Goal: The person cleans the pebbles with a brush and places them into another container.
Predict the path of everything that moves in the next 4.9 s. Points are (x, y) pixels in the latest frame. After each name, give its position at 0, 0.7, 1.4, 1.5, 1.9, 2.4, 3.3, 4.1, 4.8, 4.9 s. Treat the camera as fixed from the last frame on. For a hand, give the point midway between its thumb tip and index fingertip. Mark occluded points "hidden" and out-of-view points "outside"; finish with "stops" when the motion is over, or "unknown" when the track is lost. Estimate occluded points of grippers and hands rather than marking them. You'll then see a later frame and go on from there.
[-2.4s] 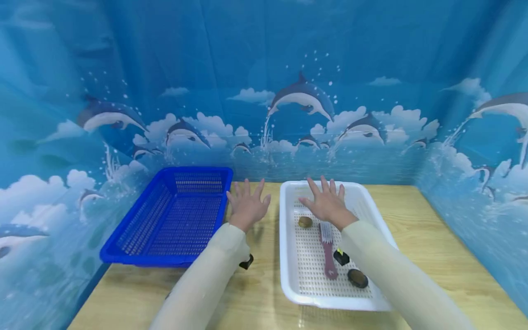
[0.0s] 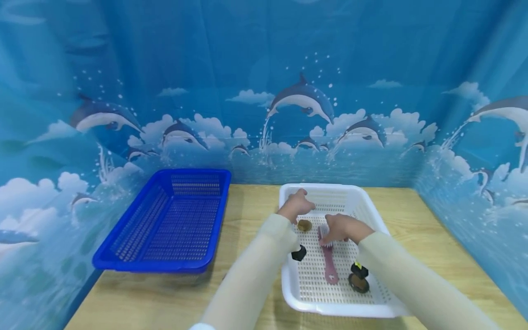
small tan pebble: (304, 225) (304, 225) hidden hidden hidden hidden hidden (318, 208) stops
pink scrub brush: (328, 254) (328, 254) (329, 253) (330, 254) (333, 253) (335, 252) (340, 246) (345, 204) (349, 203) (350, 204)
left hand: (310, 199) (313, 214) (314, 224) (313, 224) (311, 223) (311, 223) (314, 228) (324, 215) (324, 209) (324, 208)
right hand: (324, 232) (327, 249) (328, 251) (328, 251) (332, 250) (334, 248) (335, 242) (342, 210) stops

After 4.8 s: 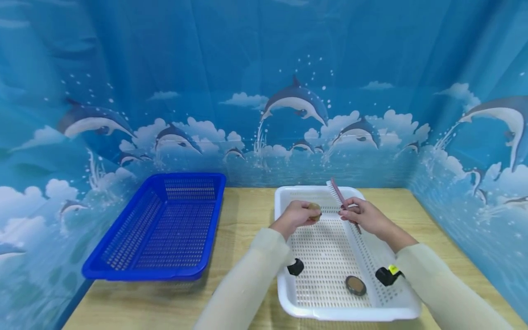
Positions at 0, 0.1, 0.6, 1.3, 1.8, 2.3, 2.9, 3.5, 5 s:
pink scrub brush: (345, 205) (345, 206) (340, 212) (340, 212) (337, 216) (330, 220) (334, 216) stops
right hand: (341, 210) (341, 211) (337, 216) (337, 217) (333, 219) (328, 223) (332, 219) stops

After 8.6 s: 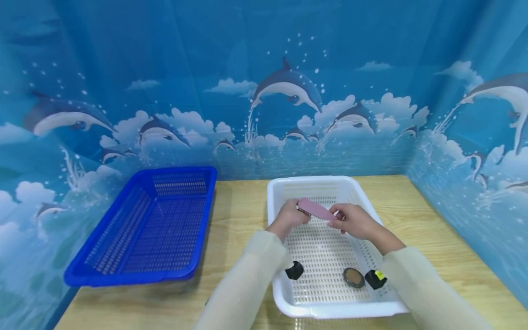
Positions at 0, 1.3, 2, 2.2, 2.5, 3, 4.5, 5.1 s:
pink scrub brush: (328, 215) (327, 213) (329, 209) (331, 205) (331, 206) (327, 206) (328, 205) (330, 203)
left hand: (309, 212) (307, 205) (313, 205) (309, 201) (306, 199) (311, 202) stops
right hand: (327, 220) (326, 215) (326, 212) (328, 208) (328, 207) (325, 209) (327, 207) (329, 204)

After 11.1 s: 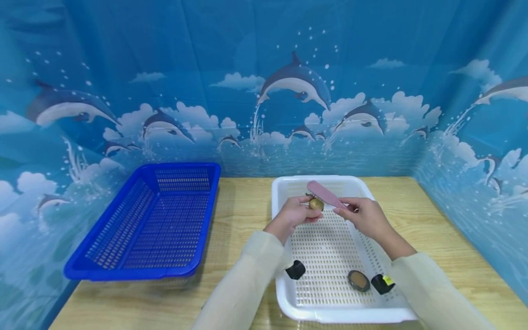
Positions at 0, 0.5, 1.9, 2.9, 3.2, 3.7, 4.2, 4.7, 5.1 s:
left hand: (318, 204) (312, 199) (313, 199) (319, 203) (317, 201) (308, 195) (317, 203) (316, 200) (313, 195)

